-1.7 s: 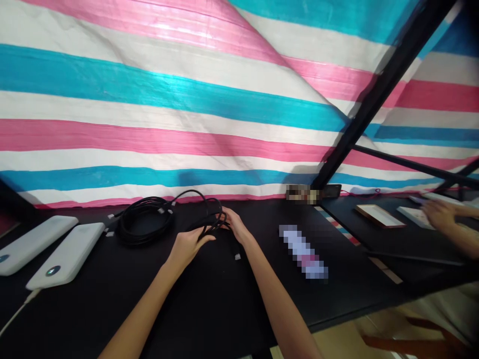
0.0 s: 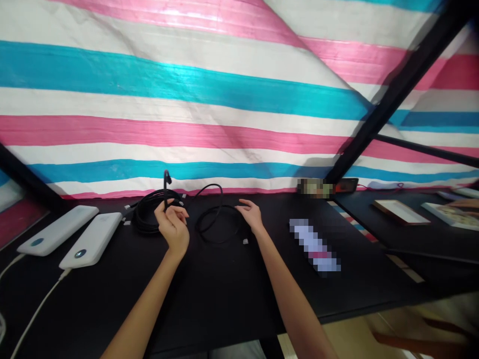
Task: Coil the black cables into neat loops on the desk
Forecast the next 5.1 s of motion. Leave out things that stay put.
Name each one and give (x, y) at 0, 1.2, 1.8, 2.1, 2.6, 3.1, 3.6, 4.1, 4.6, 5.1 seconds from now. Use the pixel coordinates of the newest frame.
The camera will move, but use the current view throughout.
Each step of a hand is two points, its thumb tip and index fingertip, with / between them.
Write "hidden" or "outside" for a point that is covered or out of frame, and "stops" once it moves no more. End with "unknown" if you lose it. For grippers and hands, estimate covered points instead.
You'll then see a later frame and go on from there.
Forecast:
black cable: (217, 221) (217, 220) (218, 220) (224, 220) (224, 219) (220, 216) (209, 217) (210, 209) (221, 196) (215, 204)
left hand: (170, 208)/(173, 201) (153, 207)/(152, 193) (231, 237)/(229, 237) (223, 246)/(222, 238) (214, 238)/(215, 237) (210, 222)/(214, 219) (200, 215)/(202, 211) (202, 212)/(190, 201) (211, 207)/(209, 213) (202, 216)/(201, 210)
right hand: (237, 207)/(239, 201) (240, 206)/(237, 208) (235, 203)/(231, 207) (239, 204)/(235, 199) (236, 207)/(235, 203) (227, 205)/(221, 201) (206, 230)/(209, 226) (229, 197)/(232, 214) (248, 188)/(247, 207) (239, 192)/(232, 202)

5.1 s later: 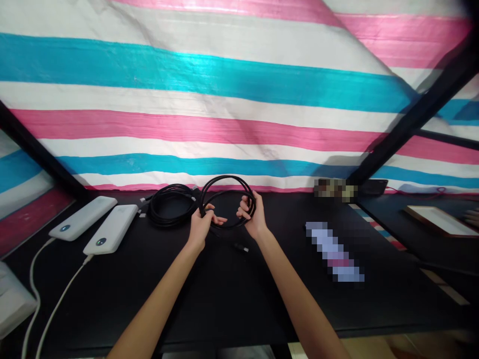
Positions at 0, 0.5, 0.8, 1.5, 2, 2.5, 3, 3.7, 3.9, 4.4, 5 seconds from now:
black cable: (228, 201) (221, 220) (222, 224) (222, 233) (223, 246) (225, 239) (227, 223) (224, 225) stops
left hand: (215, 214)/(214, 207) (210, 211)/(211, 210) (215, 209)/(214, 211) (214, 216)/(216, 216) (217, 224)/(220, 227) (221, 218)/(222, 216) (217, 205)/(214, 212) (215, 204)/(212, 214) (214, 204)/(213, 214) (215, 204)/(212, 214) (219, 208)/(215, 202)
right hand: (254, 190)/(246, 200) (229, 202)/(235, 191) (231, 202)/(231, 195) (227, 208)/(225, 205) (221, 224)/(219, 212) (232, 214)/(228, 205) (238, 206)/(240, 200) (235, 205)/(238, 201) (235, 205)/(236, 205) (238, 203)/(233, 202) (235, 209)/(235, 202)

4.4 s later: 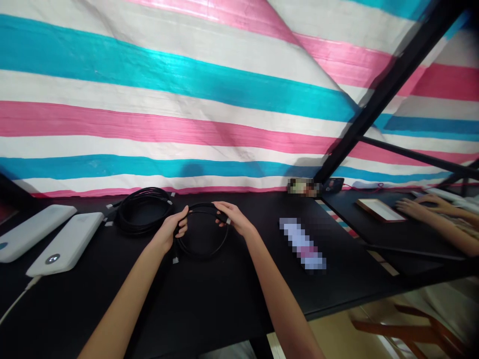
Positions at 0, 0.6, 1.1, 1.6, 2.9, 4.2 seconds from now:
black cable: (202, 230) (202, 229) (202, 232) (204, 235) (203, 235) (212, 229)
left hand: (191, 206)/(189, 216) (195, 210)/(192, 205) (194, 212)/(192, 208) (193, 215)/(193, 214) (193, 217)/(192, 215) (189, 214)/(187, 207)
right hand: (215, 204)/(211, 203) (212, 210)/(213, 203) (211, 209)/(211, 205) (213, 209)/(212, 206) (211, 211)/(212, 208) (222, 208)/(223, 206)

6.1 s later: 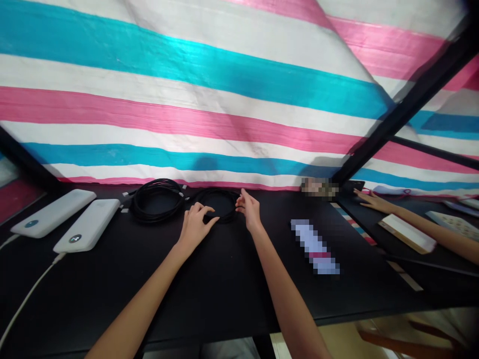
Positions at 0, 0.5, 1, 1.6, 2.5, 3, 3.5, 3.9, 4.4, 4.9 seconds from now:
left hand: (216, 218)/(214, 213) (217, 221)/(216, 215) (212, 217)/(209, 207) (208, 215)/(205, 219) (202, 214)/(197, 207) (204, 216)/(200, 208) (211, 215)/(205, 202) (218, 232)/(223, 226) (218, 223)/(225, 220) (211, 217)/(210, 208)
right hand: (243, 190)/(242, 200) (250, 190)/(258, 209) (252, 188)/(258, 207) (251, 187)/(258, 209) (234, 203)/(236, 200) (236, 208)/(236, 204) (237, 207)/(240, 198) (238, 206)/(236, 201) (230, 203)/(228, 199) (220, 212)/(219, 212)

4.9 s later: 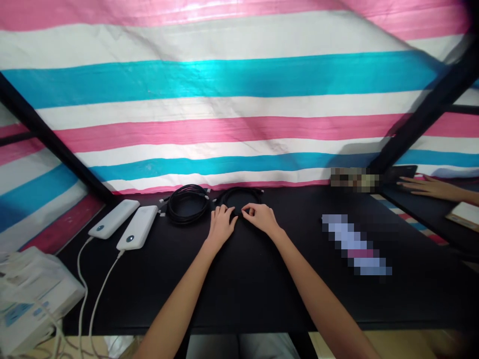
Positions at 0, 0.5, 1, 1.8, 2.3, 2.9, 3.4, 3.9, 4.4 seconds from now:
black cable: (187, 202) (188, 201) (182, 196) (152, 204) (182, 199) (230, 208) (236, 209) (246, 211) (253, 215)
left hand: (236, 217)/(234, 208) (205, 207)/(201, 205) (192, 200)/(193, 195) (164, 200)/(158, 196) (211, 205)/(211, 201) (243, 216)/(243, 204) (237, 211)/(241, 212) (226, 213)/(230, 197) (236, 226)/(244, 209)
right hand: (244, 212)/(243, 212) (248, 208)/(246, 210) (248, 209)/(246, 212) (248, 209)/(246, 212) (248, 194)/(239, 203) (252, 204)/(252, 201) (256, 197)/(253, 197) (277, 187)/(271, 193) (286, 185)/(270, 197)

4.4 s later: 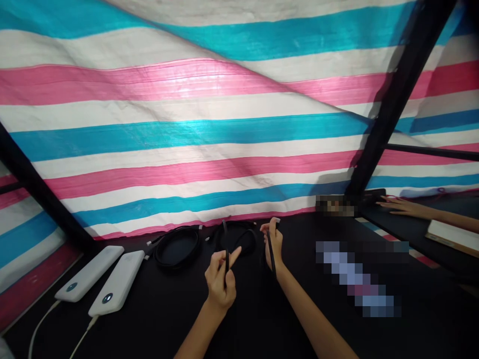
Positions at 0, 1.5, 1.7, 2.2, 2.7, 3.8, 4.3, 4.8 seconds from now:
black cable: (245, 255) (243, 258) (239, 254) (229, 243) (234, 254) (247, 241) (235, 238) (230, 257)
left hand: (229, 271)/(236, 249) (249, 265)/(249, 266) (242, 266)/(245, 257) (215, 247)/(221, 239) (226, 251)/(238, 245) (230, 246)/(232, 249) (217, 241)/(221, 249) (216, 243)/(212, 255)
right hand: (274, 219)/(262, 231) (254, 222)/(259, 237) (252, 223)/(255, 238) (248, 231)/(249, 222) (235, 246)/(239, 246) (267, 222)/(265, 238) (250, 229)/(250, 242) (236, 241)/(239, 231)

